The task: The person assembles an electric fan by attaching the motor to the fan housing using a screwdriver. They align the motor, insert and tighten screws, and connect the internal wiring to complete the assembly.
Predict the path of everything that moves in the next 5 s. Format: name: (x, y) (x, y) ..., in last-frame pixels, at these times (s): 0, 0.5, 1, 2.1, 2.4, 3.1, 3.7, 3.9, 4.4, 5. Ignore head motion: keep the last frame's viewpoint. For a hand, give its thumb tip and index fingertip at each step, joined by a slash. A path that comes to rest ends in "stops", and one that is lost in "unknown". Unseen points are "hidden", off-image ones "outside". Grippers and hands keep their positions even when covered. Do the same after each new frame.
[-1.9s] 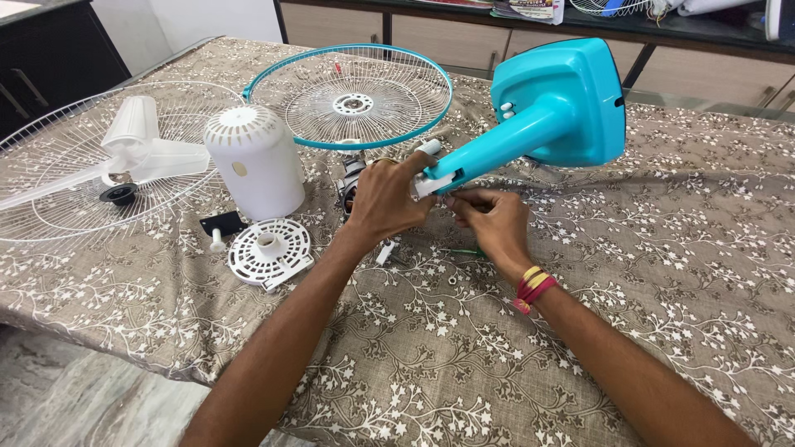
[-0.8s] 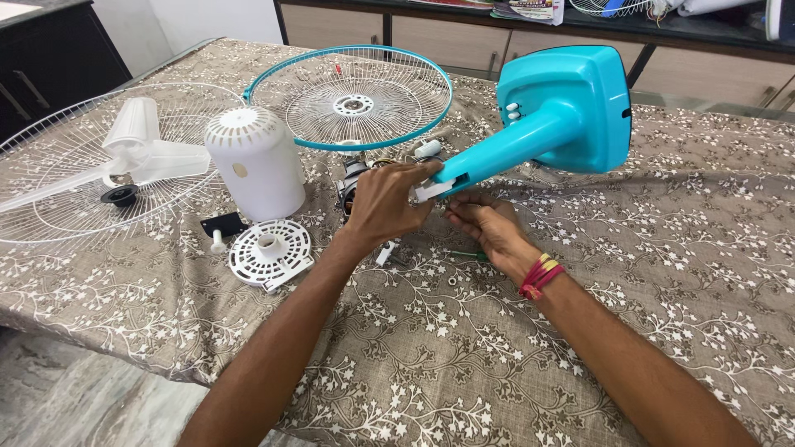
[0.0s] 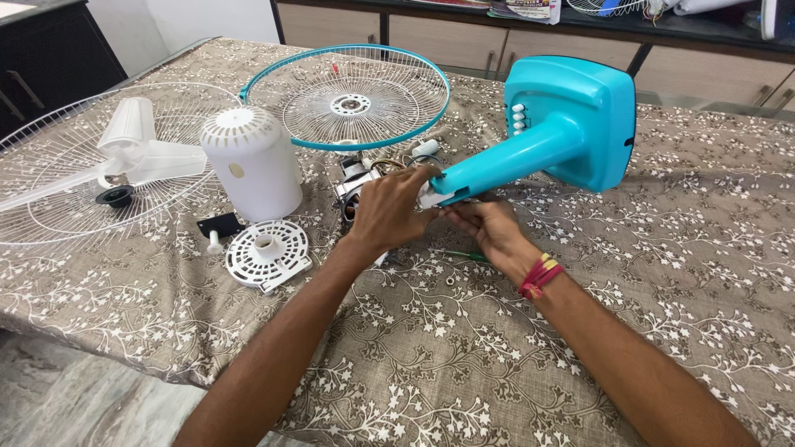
teal fan stand with base: (553, 137) (557, 148) (559, 155) stops
left hand: (443, 214)/(438, 178) (440, 220)/(434, 185) (441, 222)/(436, 187) (447, 207)/(450, 196) (445, 189)/(449, 184) (447, 191)/(453, 185) (441, 184)/(444, 165) (456, 194)/(442, 168) (437, 186)/(440, 171) (429, 186)/(439, 171)

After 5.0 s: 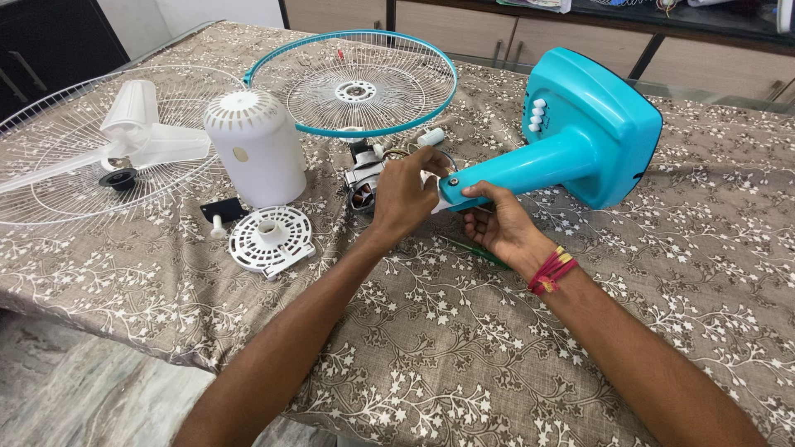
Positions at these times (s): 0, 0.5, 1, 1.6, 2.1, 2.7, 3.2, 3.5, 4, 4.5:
left hand: (435, 176)/(446, 161) (458, 181)/(443, 167) (449, 172)/(446, 166) (434, 172)/(443, 159) (458, 180)/(447, 162) (428, 198)/(444, 175) (463, 197)/(443, 173) (455, 189)/(445, 157) (443, 174)/(444, 159) (458, 183)/(448, 163)

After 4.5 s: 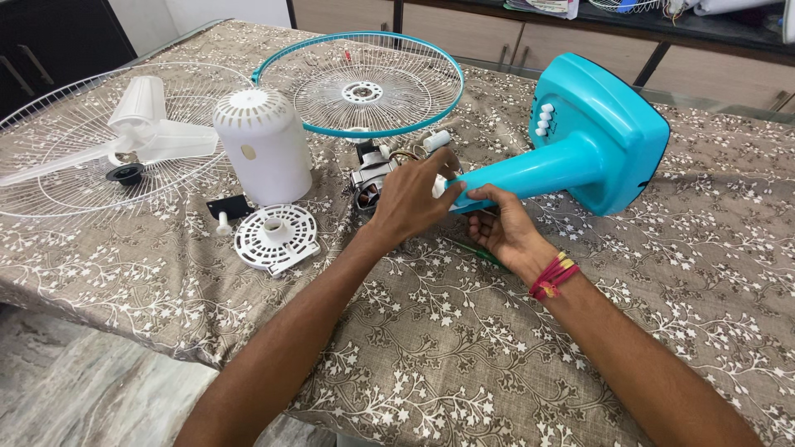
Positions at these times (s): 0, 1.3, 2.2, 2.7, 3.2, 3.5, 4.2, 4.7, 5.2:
teal fan stand with base: (576, 151) (576, 152) (568, 135) (591, 133) (623, 114) (635, 95) (608, 116) (595, 98) (598, 96)
metal fan motor: (371, 179) (374, 179) (369, 177) (361, 176) (365, 182) (395, 209) (408, 191) (407, 167) (406, 168)
green-handled screwdriver: (484, 255) (484, 255) (484, 255) (484, 255) (484, 255) (484, 255) (484, 255) (486, 249) (540, 129)
left hand: (464, 186)/(455, 165) (438, 212)/(454, 176) (446, 200)/(449, 173) (449, 179)/(439, 153) (446, 155)/(437, 139) (453, 140)/(446, 135) (479, 118)/(463, 123) (473, 93)/(458, 106) (471, 94)/(456, 109)
right hand: (474, 194)/(473, 198) (475, 193)/(469, 198) (540, 161)/(523, 150) (541, 151)/(535, 147) (543, 124)/(549, 123) (566, 104)/(558, 113) (561, 126)/(525, 161) (505, 263)/(516, 253) (548, 136)/(546, 129)

